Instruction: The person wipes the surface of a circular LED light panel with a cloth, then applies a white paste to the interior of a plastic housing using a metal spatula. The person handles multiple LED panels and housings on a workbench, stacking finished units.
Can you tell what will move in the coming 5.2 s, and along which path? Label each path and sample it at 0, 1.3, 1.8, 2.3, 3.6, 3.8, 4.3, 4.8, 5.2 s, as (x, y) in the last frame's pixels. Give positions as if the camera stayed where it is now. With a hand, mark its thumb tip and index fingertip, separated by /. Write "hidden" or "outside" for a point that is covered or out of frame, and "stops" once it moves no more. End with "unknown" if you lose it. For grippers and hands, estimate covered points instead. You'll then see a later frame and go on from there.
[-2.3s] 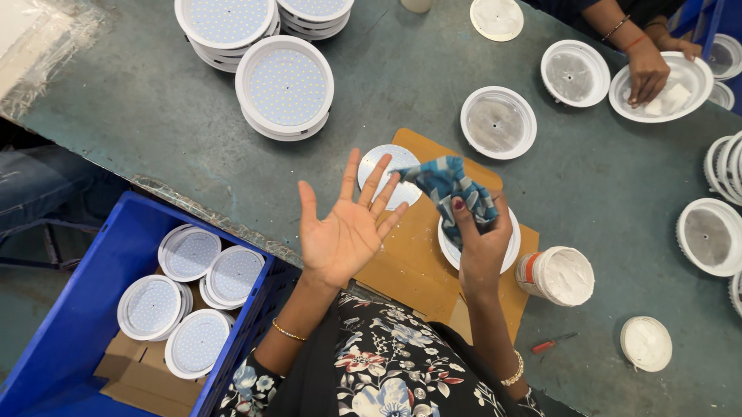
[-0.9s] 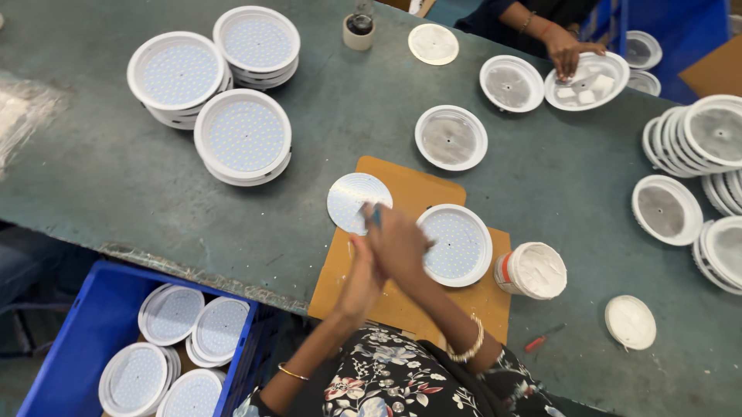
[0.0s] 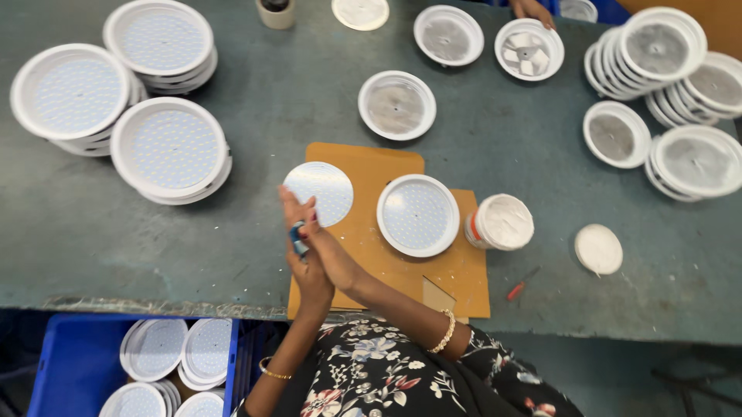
blue patterned cloth: (299, 239) (352, 272) (251, 240) (250, 249) (265, 273) (225, 270) (312, 257) (243, 289) (245, 271)
left hand: (308, 229)/(295, 200) (292, 249)/(300, 221) (271, 226)/(258, 202) (259, 227)/(264, 204) (233, 233)/(250, 252) (189, 239)/(207, 243) (312, 246)/(305, 230) (242, 271)/(236, 267) (249, 254)/(240, 254)
right hand: (311, 218)/(288, 214) (252, 308)/(248, 223) (267, 251)/(268, 206) (266, 310)/(271, 239) (269, 297)/(252, 270) (313, 239)/(293, 251) (309, 261)/(310, 240) (411, 273)/(402, 271) (430, 265)/(424, 263)

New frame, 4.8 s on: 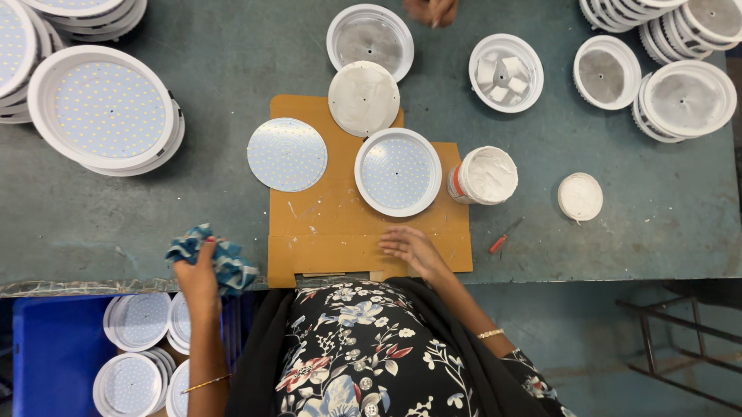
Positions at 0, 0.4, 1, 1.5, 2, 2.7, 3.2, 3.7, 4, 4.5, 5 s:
blue patterned cloth: (216, 259) (216, 239) (294, 23) stops
round LED light in white housing: (398, 173) (398, 173) (399, 174) (388, 199) (321, 227) (303, 227) (309, 219) (226, 232) (120, 252) (29, 218) (29, 218)
left hand: (212, 240)/(205, 236) (218, 221)/(208, 221) (261, 35)/(256, 27) (308, 199)/(314, 186) (282, 281)/(254, 214) (231, 236)/(240, 238) (246, 247)/(243, 228) (186, 265)/(180, 259) (121, 295)/(124, 299) (135, 204)/(137, 200) (96, 145)/(77, 163)
right hand: (397, 230)/(388, 229) (416, 220)/(410, 219) (410, 213)/(404, 213) (409, 235)/(402, 233) (380, 248)/(368, 240) (363, 248)/(359, 240) (365, 242)/(360, 235) (345, 245)/(336, 243) (348, 241)/(339, 238) (351, 252)/(342, 245) (367, 250)/(362, 242)

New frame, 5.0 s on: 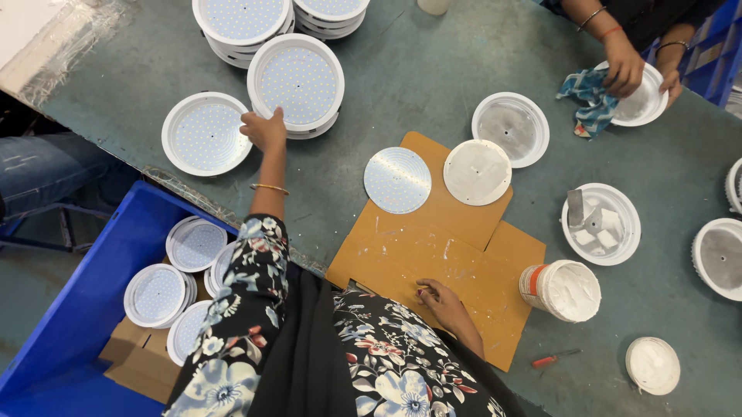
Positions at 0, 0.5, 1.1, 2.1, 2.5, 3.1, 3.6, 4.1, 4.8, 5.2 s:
round LED light in white housing: (296, 82) (293, 92) (363, 189) (370, 204) (345, 198) (281, 197) (282, 191) (238, 161) (205, 139) (224, 135)
left hand: (279, 109)/(260, 114) (263, 103)/(257, 105) (307, 188)/(305, 187) (315, 194)/(310, 200) (295, 188)/(296, 196) (238, 204)/(242, 218) (247, 206)/(240, 207) (216, 197)/(221, 192) (182, 166)/(186, 165) (184, 159)/(197, 172)
right hand: (421, 293)/(418, 285) (420, 291)/(417, 283) (424, 252)/(422, 237) (472, 231)/(419, 252) (448, 232)/(408, 253) (446, 238)/(415, 259) (434, 239)/(407, 259) (432, 240)/(409, 259) (428, 251)/(408, 262) (416, 246)/(401, 261)

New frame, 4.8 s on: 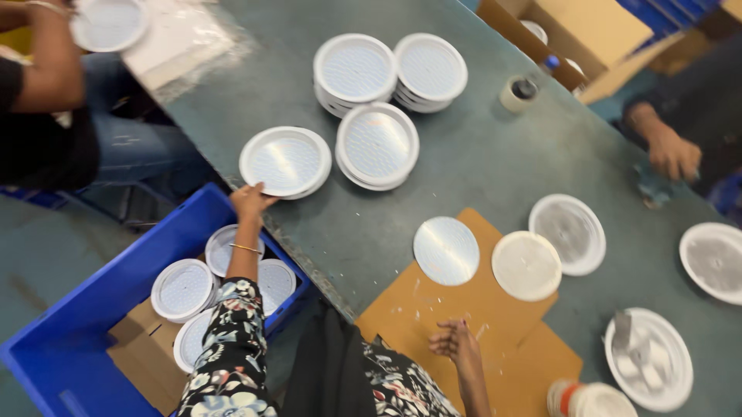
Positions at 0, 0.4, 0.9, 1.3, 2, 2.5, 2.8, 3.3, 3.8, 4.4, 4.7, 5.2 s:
round LED light in white housing: (284, 161) (301, 161) (294, 159) (294, 159) (294, 159) (294, 159) (294, 159) (294, 159) (294, 159) (294, 159) hidden hidden
white housing with paste patches: (648, 358) (648, 358) (648, 358) (648, 358) (648, 358) (649, 350) (683, 370) outside (474, 353) (460, 346) stops
left hand: (262, 179)/(266, 179) (267, 174)/(272, 187) (270, 177)/(273, 191) (314, 291)/(301, 305) (444, 359)/(432, 353) (419, 366)/(408, 361) (420, 367)/(409, 361) (472, 345)/(463, 343) (408, 310)/(401, 321) (332, 361)/(317, 365) (362, 396)/(348, 401) (385, 385)/(371, 390)
right hand: (463, 322)/(439, 327) (451, 313)/(431, 324) (433, 319)/(417, 331) (445, 384)/(437, 386) outside (653, 378)/(638, 371) (696, 401)/(677, 393) outside (495, 396)/(484, 388) outside/(491, 416) outside outside

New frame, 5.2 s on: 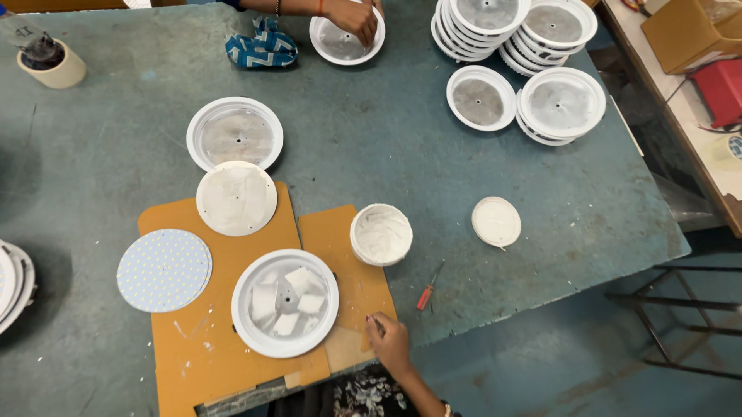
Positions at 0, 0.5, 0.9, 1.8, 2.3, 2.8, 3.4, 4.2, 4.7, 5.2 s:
white housing with paste patches: (285, 302) (285, 302) (285, 302) (285, 302) (285, 302) (299, 305) (301, 312) stops
left hand: (292, 389)/(288, 408) (299, 404)/outside outside outside outside (263, 291)/(259, 280) (267, 296)/(268, 288) stops
right hand: (368, 318)/(370, 327) (370, 323)/(372, 328) (369, 327)/(370, 331) (382, 341)/(381, 338) (361, 341)/(362, 327) (337, 318)/(345, 295) (336, 323)/(343, 303) (344, 311)/(341, 297) stops

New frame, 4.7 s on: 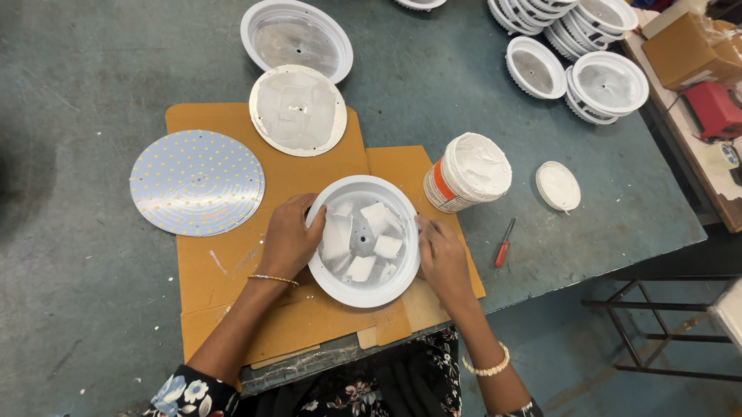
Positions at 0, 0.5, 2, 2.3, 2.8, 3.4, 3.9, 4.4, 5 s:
right hand: (424, 238)/(418, 219) (421, 237)/(414, 219) (421, 222)/(410, 215) (421, 222)/(411, 218) (421, 221)/(410, 216) (421, 221)/(411, 217) (422, 221)/(411, 218) (422, 221)/(412, 219) (437, 221)/(420, 216)

